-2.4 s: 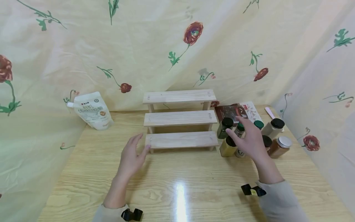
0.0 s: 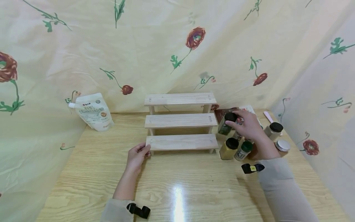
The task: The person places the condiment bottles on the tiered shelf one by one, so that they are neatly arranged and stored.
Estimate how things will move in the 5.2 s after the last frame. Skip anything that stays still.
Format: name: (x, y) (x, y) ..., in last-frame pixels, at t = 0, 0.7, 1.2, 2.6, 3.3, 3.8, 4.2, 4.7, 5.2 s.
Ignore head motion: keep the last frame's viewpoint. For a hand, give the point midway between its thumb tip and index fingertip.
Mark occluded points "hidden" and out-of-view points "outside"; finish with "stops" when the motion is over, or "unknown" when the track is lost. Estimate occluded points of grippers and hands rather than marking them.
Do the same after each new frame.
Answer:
black-capped jar of green herbs: (227, 124) (228, 115) (219, 106) (184, 93) (168, 88) (160, 89) stops
right hand: (235, 117) (235, 107) (226, 99) (189, 86) (171, 80) (163, 80) (163, 79) (176, 86) (195, 97)

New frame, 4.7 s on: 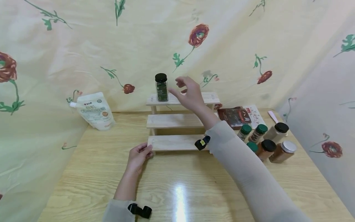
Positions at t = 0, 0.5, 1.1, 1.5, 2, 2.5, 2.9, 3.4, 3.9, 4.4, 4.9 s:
green-capped shaker of grey seasoning: (243, 133) (243, 133) (243, 133) (243, 133) (243, 133) (243, 133) (243, 133) (245, 132) (244, 129) (243, 120) (241, 110)
right hand: (178, 85) (197, 96) (218, 103) (229, 106) (245, 109) (251, 118) (251, 125) (249, 128) (249, 124) (250, 114) (247, 103)

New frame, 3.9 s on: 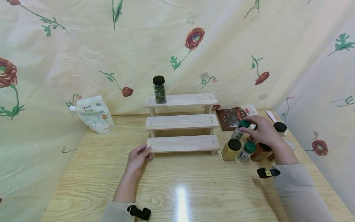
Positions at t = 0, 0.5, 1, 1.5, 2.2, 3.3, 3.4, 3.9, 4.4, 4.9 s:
green-capped shaker of grey seasoning: (240, 129) (239, 120) (237, 111) (229, 102) (212, 94) (188, 88) (186, 88) (183, 88) stops
right hand: (247, 125) (247, 115) (244, 103) (236, 94) (218, 86) (191, 79) (190, 80) (186, 80) (185, 81) (193, 86)

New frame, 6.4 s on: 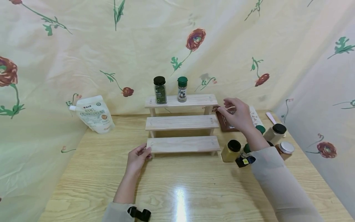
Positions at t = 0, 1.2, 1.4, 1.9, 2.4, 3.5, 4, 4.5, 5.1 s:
green-capped shaker of reddish seasoning: (260, 131) (260, 131) (260, 131) (260, 131) (256, 133) (254, 116) (249, 108) (242, 101) (229, 93)
right hand: (227, 104) (254, 116) (258, 118) (263, 125) (260, 129) (261, 109) (256, 100) (248, 92) (237, 84)

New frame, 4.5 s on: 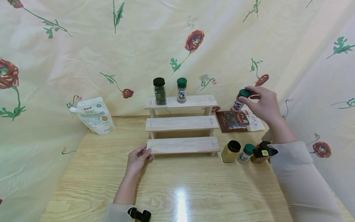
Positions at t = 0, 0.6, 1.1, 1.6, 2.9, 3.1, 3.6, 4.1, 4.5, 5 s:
green-capped shaker of reddish seasoning: (240, 101) (228, 94) (218, 91) (208, 90) (202, 89) stops
right hand: (247, 93) (236, 85) (225, 82) (214, 80) (217, 87) (221, 91) (234, 99) (246, 105) (256, 109) (268, 114)

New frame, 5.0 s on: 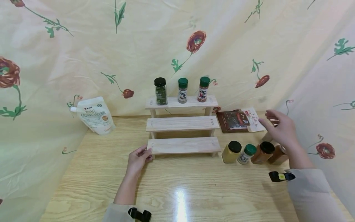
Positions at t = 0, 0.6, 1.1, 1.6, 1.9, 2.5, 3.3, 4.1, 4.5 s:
black-capped jar of beige powder: (268, 137) (268, 137) (275, 135) (274, 135) (274, 135) (271, 129) (265, 125) (248, 123) (239, 121)
right hand: (269, 115) (279, 120) (283, 125) (282, 128) (281, 130) (277, 124) (268, 116) (252, 113) (243, 110)

